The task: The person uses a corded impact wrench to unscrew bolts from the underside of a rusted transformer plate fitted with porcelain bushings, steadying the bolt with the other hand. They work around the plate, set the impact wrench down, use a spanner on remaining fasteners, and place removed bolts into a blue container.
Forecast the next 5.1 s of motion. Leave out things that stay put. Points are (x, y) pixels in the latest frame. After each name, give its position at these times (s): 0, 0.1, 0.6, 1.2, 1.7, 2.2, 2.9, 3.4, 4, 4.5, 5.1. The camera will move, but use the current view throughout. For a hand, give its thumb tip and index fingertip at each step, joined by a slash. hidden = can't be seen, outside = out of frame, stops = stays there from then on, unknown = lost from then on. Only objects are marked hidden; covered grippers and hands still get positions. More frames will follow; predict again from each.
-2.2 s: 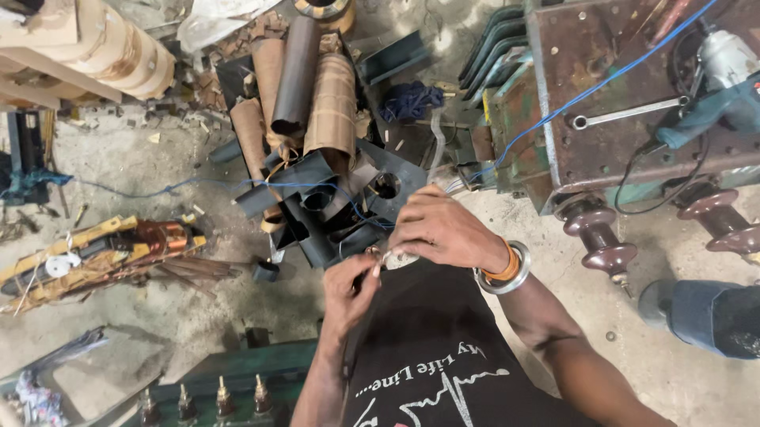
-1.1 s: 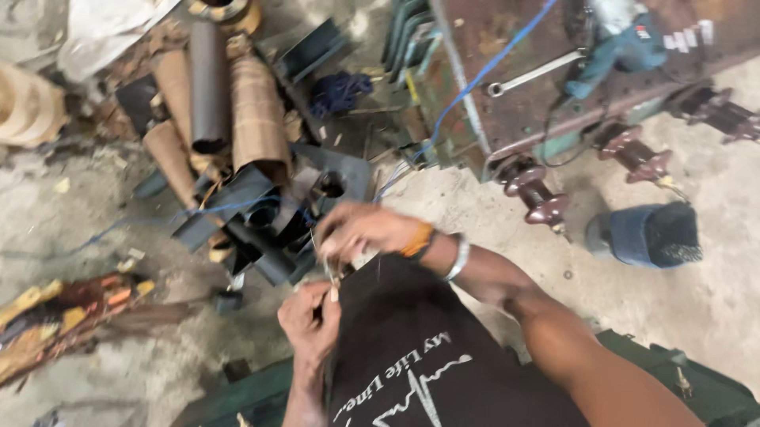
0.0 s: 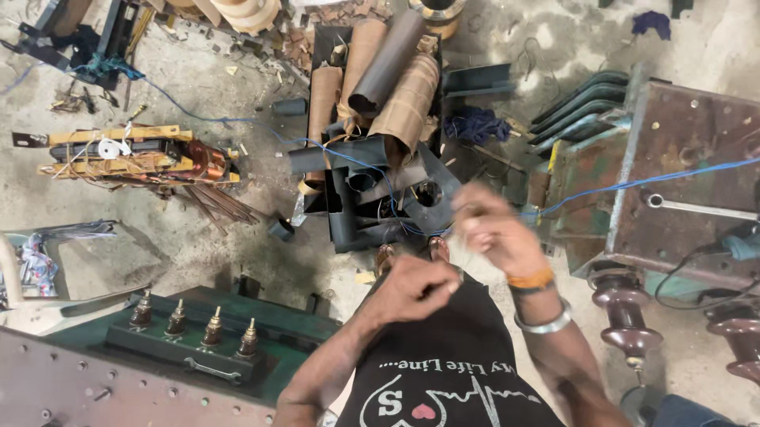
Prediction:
teal and silver corded impact wrench: (748, 243) (748, 243) (748, 243) (748, 243) (748, 243) (748, 243) outside outside outside outside outside
thin piece of metal wire: (460, 270) (457, 270) (513, 329) (578, 400) (620, 414) outside outside outside outside outside outside
left hand: (443, 274)/(442, 274) (444, 288)/(443, 286) (385, 195)/(382, 192) (537, 370)/(551, 374) (611, 412)/(607, 406) outside outside/(726, 153) outside outside outside outside
right hand: (477, 214)/(479, 198) (472, 211)/(472, 196) (562, 295)/(568, 283) outside/(631, 397) outside outside outside outside outside outside outside

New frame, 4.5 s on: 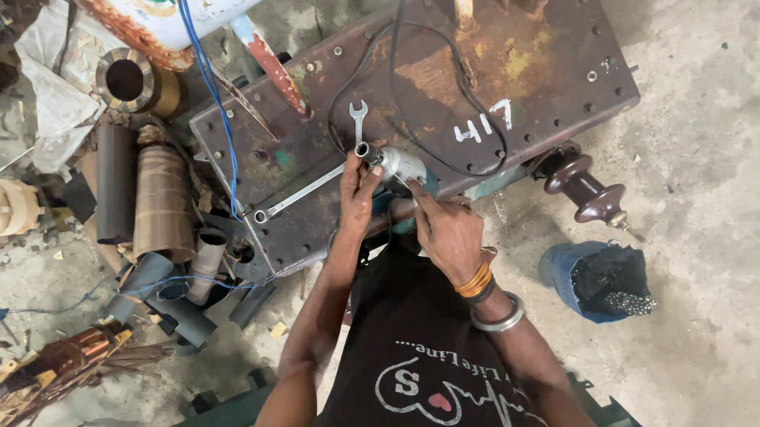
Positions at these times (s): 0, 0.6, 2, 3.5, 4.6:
teal and silver corded impact wrench: (403, 171) (401, 171) (395, 203) (393, 200) (402, 201)
thin piece of metal wire: (400, 181) (406, 182) (437, 220) (418, 204) (403, 163)
left hand: (381, 168)/(377, 145) (384, 170)/(382, 145) (419, 218)/(429, 195) (393, 192)/(423, 180) (402, 191)/(404, 176)
right hand: (419, 205)/(412, 178) (424, 206)/(416, 177) (445, 224)/(440, 216) (429, 205)/(425, 199) (425, 199)/(419, 161)

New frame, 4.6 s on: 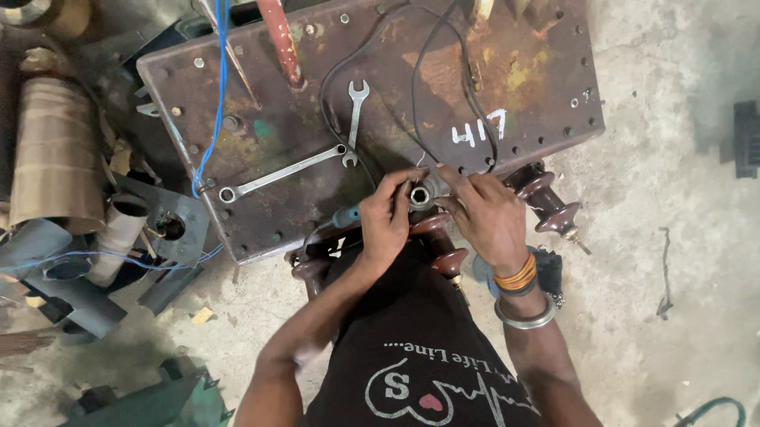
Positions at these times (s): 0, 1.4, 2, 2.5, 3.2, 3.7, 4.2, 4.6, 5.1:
teal and silver corded impact wrench: (410, 199) (416, 200) (392, 206) (413, 178) (412, 172) (419, 179) (413, 196) (392, 191) (404, 189)
thin piece of metal wire: (423, 161) (428, 187) (441, 131) (401, 203) (427, 217) (432, 194) (414, 153) (411, 154) (394, 159)
left hand: (409, 189)/(412, 173) (429, 205)/(412, 171) (426, 199)/(417, 171) (419, 176)/(411, 163) (375, 161)/(395, 156) (400, 192)/(401, 164) (410, 196)/(410, 177) (410, 189)/(390, 171) (403, 194)/(390, 179)
right hand: (438, 201)/(444, 163) (432, 183)/(435, 168) (408, 170)/(435, 162) (412, 235)/(398, 212) (417, 207)/(413, 193) (436, 192)/(432, 187) (410, 156)/(407, 156) (409, 152)/(403, 149) (391, 162)/(387, 155)

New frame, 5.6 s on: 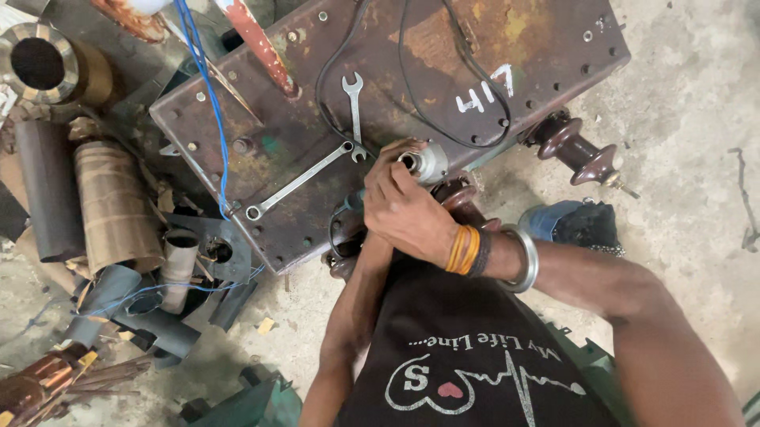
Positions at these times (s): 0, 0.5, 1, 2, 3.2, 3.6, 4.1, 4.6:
teal and silver corded impact wrench: (424, 165) (423, 162) (411, 170) (414, 178) stops
thin piece of metal wire: (399, 163) (403, 181) (420, 162) (422, 160) (432, 166) (430, 161) stops
left hand: (411, 168)/(412, 151) (416, 173)/(414, 151) (414, 181)/(410, 152) (420, 173)/(408, 157) (421, 173)/(413, 152) (421, 170)/(412, 149) (428, 166)/(414, 146) (420, 168)/(412, 149)
right hand: (384, 207)/(387, 182) (413, 194)/(405, 186) (427, 164)/(427, 158) (432, 172)/(430, 157) (432, 155)/(439, 169) (438, 169)/(430, 152) (441, 160)/(442, 158) (436, 155)/(441, 150)

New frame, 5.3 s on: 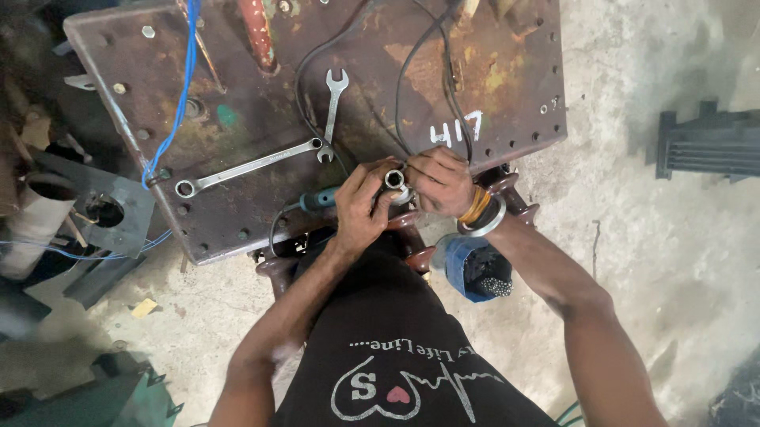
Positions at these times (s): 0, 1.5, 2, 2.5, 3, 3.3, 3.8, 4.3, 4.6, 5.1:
teal and silver corded impact wrench: (391, 191) (383, 170) (529, 282) (601, 311) (621, 289) (607, 283) (514, 274) (471, 258) (446, 240) (402, 232)
long double-ended ring spanner: (251, 166) (251, 166) (251, 166) (251, 166) (246, 157) (300, 232) (360, 294) (342, 260) (350, 256) (323, 265)
left hand: (399, 186)/(394, 163) (396, 168)/(366, 131) (485, 246)/(489, 201) (530, 258)/(518, 211) (259, 131)/(256, 122) (299, 186)/(298, 177) (347, 239)/(343, 218) (337, 203)/(337, 198) (339, 203)/(339, 200) (315, 208)/(316, 203)
right hand: (417, 184)/(407, 170) (420, 247)/(415, 236) (453, 307)/(477, 267) (543, 331)/(544, 302) (566, 303)/(577, 274) (560, 303)/(567, 271) (495, 308)/(486, 289) (464, 299)/(457, 286) (445, 284)/(438, 276) (408, 277)/(398, 267)

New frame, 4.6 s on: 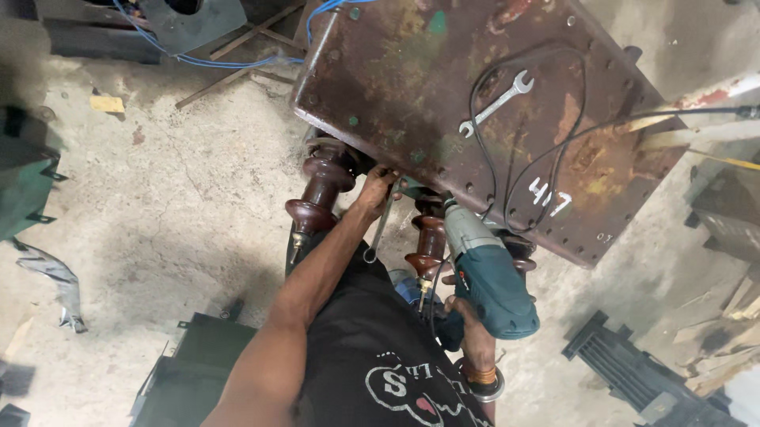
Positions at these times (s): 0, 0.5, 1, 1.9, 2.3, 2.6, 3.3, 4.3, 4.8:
teal and silver corded impact wrench: (484, 267) (474, 231) (481, 219) (487, 206) (494, 192) (486, 188) (505, 226) (495, 223) (493, 211)
long double-ended ring spanner: (384, 218) (366, 205) (379, 213) (393, 190) (393, 190) (393, 188) hidden hidden hidden
left hand: (400, 171)/(400, 169) (385, 158)/(388, 154) (408, 174)/(414, 172) (422, 164)/(425, 167) (419, 168)/(423, 164) (418, 171)/(419, 167) (414, 184)/(418, 177) (410, 190)/(416, 184) (405, 182)/(414, 180)
right hand: (455, 300)/(450, 290) (447, 270)/(442, 256) (462, 261)/(454, 248) (470, 248)/(462, 234) (498, 218)/(493, 205) (486, 224)/(480, 205) (473, 257)/(467, 263) (468, 258)/(469, 247) (480, 249)/(472, 235)

